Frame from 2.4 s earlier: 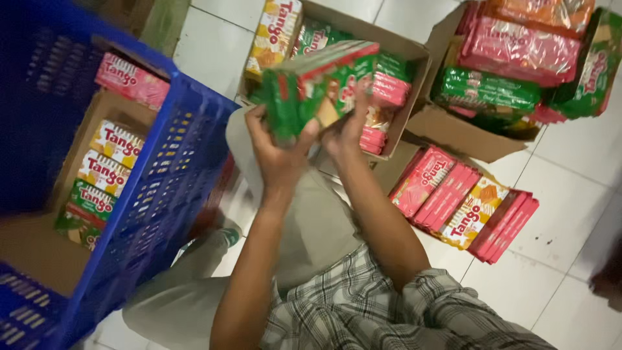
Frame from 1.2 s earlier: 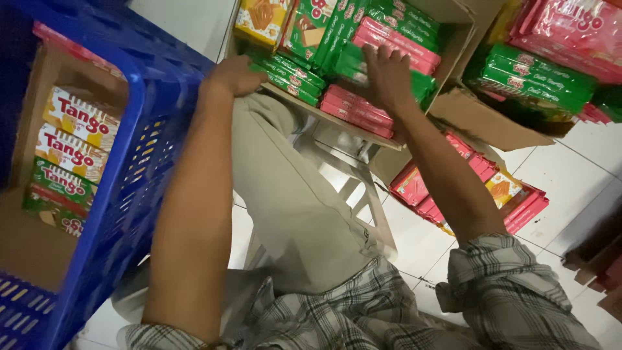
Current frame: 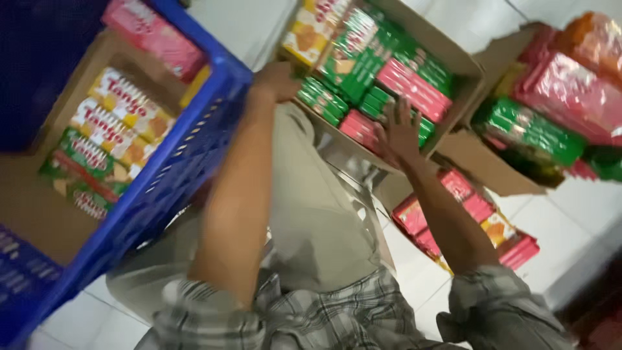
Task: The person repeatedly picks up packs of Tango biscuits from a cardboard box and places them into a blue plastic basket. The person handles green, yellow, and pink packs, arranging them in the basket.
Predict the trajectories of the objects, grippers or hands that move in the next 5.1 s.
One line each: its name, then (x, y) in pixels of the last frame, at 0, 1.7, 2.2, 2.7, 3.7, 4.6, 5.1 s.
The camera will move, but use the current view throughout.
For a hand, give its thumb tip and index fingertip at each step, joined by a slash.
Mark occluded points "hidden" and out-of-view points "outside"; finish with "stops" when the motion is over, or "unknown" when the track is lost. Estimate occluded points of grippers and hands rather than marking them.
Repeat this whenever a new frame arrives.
stack of green Tango packs: (76, 192) (118, 168) (109, 168) (14, 169) (361, 63) (350, 56) (349, 42)
left hand: (306, 84)/(298, 80) (63, 176)/(34, 142) (55, 179)/(33, 156) outside (359, 100)/(315, 79) (302, 87)/(275, 59) (301, 85)/(281, 59)

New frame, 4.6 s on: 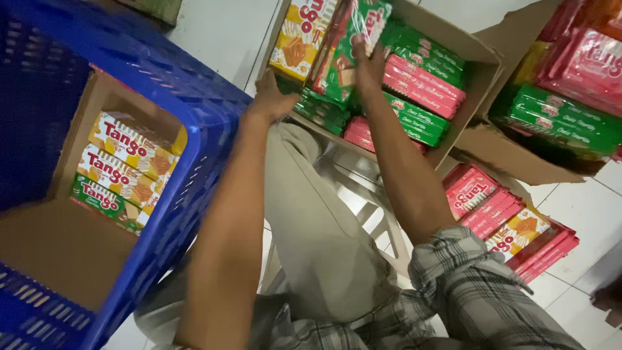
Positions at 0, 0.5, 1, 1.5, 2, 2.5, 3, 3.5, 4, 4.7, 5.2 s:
stack of green Tango packs: (352, 51) (348, 35) (344, 41) stops
stack of yellow Tango packs: (155, 189) (155, 189) (155, 189) (155, 189) (155, 189) (149, 196) (159, 183) (25, 225) (255, 152) (374, 99) (309, 87)
left hand: (302, 98)/(269, 71) (301, 97)/(276, 70) (284, 88)/(288, 66) (240, 281)/(257, 250) (60, 332)/(80, 336) (58, 339)/(82, 336) (50, 346)/(76, 340) outside (66, 316)/(86, 309) (281, 68)/(273, 55) (255, 33)/(266, 47)
right hand: (357, 31)/(367, 29) (351, 31)/(394, 25) (299, 84)/(321, 41) (168, 84)/(150, 42) (110, 254)/(77, 228) (162, 212)/(108, 207) (175, 202)/(128, 193) outside (265, 110)/(242, 108) (369, 118)/(394, 78) (297, 106)/(293, 52)

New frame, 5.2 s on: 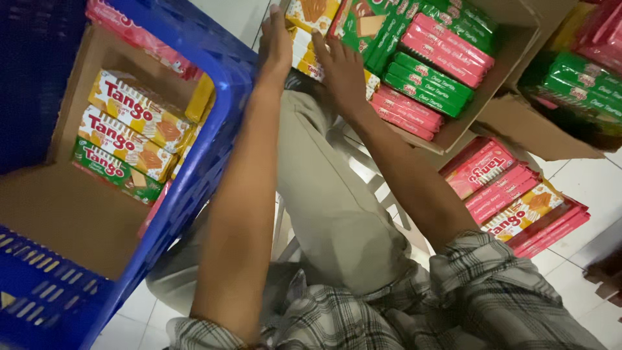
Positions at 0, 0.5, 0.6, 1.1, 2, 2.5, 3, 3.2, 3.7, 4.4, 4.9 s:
stack of yellow Tango packs: (326, 66) (326, 76) (325, 75) (331, 76) (323, 77) (309, 71) stops
stack of pink Tango packs: (141, 39) (141, 39) (141, 39) (141, 39) (141, 39) (141, 39) (141, 39) (123, 30) (108, 71) (9, 117) (200, 147)
left hand: (272, 3)/(280, 19) (285, 30)/(262, 36) (282, 34)/(283, 38) (263, 13)/(271, 20) (309, 45)/(318, 10) (139, 299)/(132, 286) (46, 317)/(75, 322) (33, 324)/(75, 314) (49, 325)/(91, 306) outside/(89, 349) (48, 341)/(92, 303)
right hand: (311, 87)/(311, 27) (308, 93)/(306, 43) (309, 92)/(305, 43) (293, 91)/(292, 52) (318, 105)/(311, 70) (290, 137)/(283, 132) (62, 62)/(70, 65) (107, 52)/(128, 36) (107, 92)/(120, 77) outside/(5, 122) (226, 183)/(202, 117)

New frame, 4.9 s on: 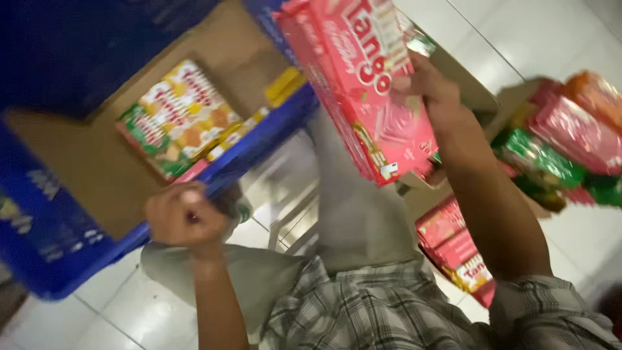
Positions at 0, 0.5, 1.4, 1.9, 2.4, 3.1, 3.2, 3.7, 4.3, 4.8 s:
stack of pink Tango packs: (362, 83) (435, 123) (423, 156) (423, 157) (416, 153) (417, 148) stops
left hand: (189, 197)/(208, 193) (378, 101)/(374, 97) (361, 119)/(356, 105) (360, 122)/(355, 107) (370, 90)/(363, 93) (92, 218)/(105, 231) (103, 211)/(120, 236) (68, 225)/(96, 246) (94, 226)/(116, 247) (92, 226)/(114, 245)
right hand: (396, 93)/(371, 65) (432, 152)/(457, 117) (405, 167)/(419, 135) (381, 151)/(404, 126) (371, 168)/(396, 129) (237, 66)/(224, 51) (205, 101)/(191, 79) (212, 108)/(225, 81) (271, 122)/(283, 91) (270, 96)/(273, 69)

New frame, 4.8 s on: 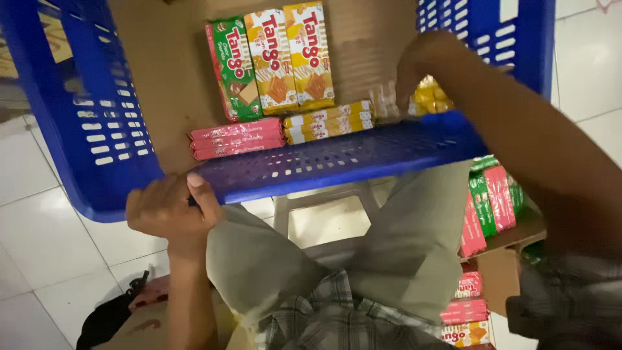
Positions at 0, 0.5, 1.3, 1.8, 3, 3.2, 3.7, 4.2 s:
stack of yellow Tango packs: (413, 99) (450, 50) (564, 190) (534, 170) (545, 165) (540, 166) (522, 166) (522, 166)
left hand: (185, 180)/(193, 207) (194, 174)/(200, 195) (533, 173)/(546, 170) (452, 145)/(470, 116) (459, 139)/(474, 114) (479, 132)/(488, 113) (455, 211)/(458, 189) (227, 190)/(222, 185)
right hand: (402, 117)/(411, 85) (488, 77)/(469, 42) (546, 208)/(536, 193) (535, 177)/(529, 176) (517, 164)/(543, 166) (509, 175)/(540, 174) (488, 191)/(513, 178) (457, 106)/(465, 124)

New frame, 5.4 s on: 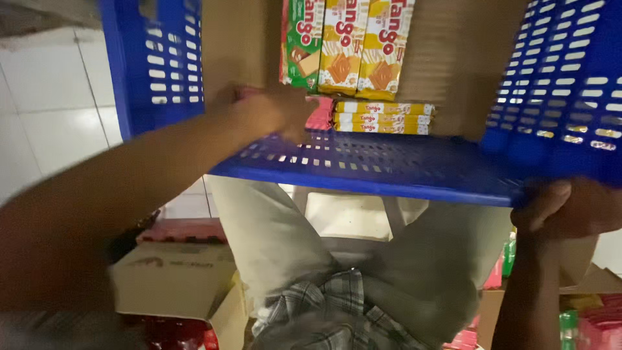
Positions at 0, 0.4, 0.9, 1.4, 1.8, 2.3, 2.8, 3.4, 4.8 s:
stack of pink Tango packs: (292, 109) (285, 100) (284, 101) (346, 59) (547, 92) outside (574, 288) (559, 253) (586, 306)
left hand: (314, 144)/(314, 113) (298, 131)/(337, 93) (310, 124)/(329, 90) (336, 89)/(325, 11) (501, 107)/(447, 44) outside outside (595, 218)/outside (312, 167)/(288, 159)
right hand: (559, 183)/(578, 174) (591, 231)/(574, 251) (576, 198)/(561, 216) (571, 178)/(551, 203) (532, 272)/(525, 261) (594, 336)/(589, 273) (592, 307)/(586, 292) (587, 267)/(565, 270) (481, 165)/(492, 164)

